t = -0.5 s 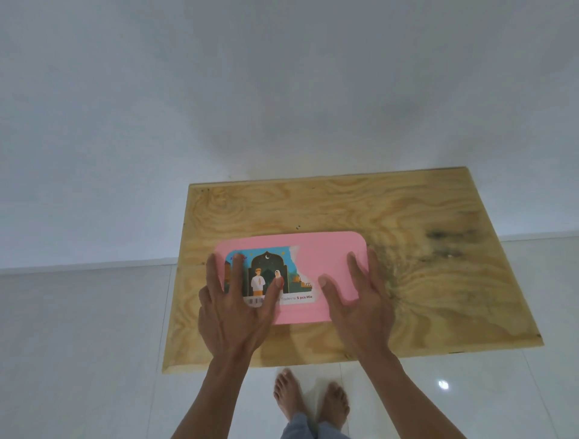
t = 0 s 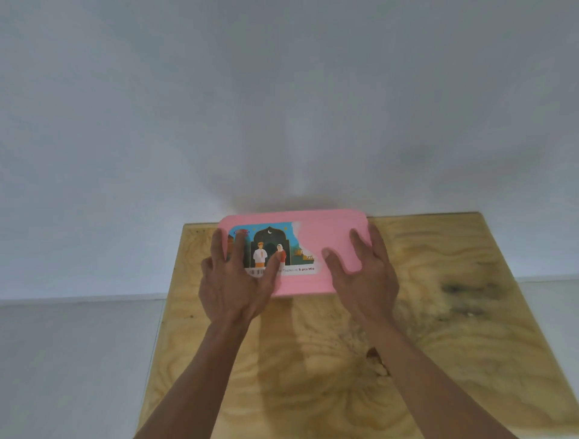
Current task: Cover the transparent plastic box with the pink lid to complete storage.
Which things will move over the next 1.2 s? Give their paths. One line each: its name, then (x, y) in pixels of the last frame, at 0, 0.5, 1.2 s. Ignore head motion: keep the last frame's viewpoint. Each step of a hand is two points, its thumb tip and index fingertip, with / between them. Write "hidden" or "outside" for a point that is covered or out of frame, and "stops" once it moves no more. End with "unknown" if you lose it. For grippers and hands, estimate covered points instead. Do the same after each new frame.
plastic box with pink lid: (295, 253) (294, 234) (294, 234)
left hand: (279, 251)/(242, 228) (278, 231)/(247, 214) (265, 230)/(245, 213)
right hand: (328, 250)/(353, 230) (325, 230)/(347, 212) (328, 232)/(347, 209)

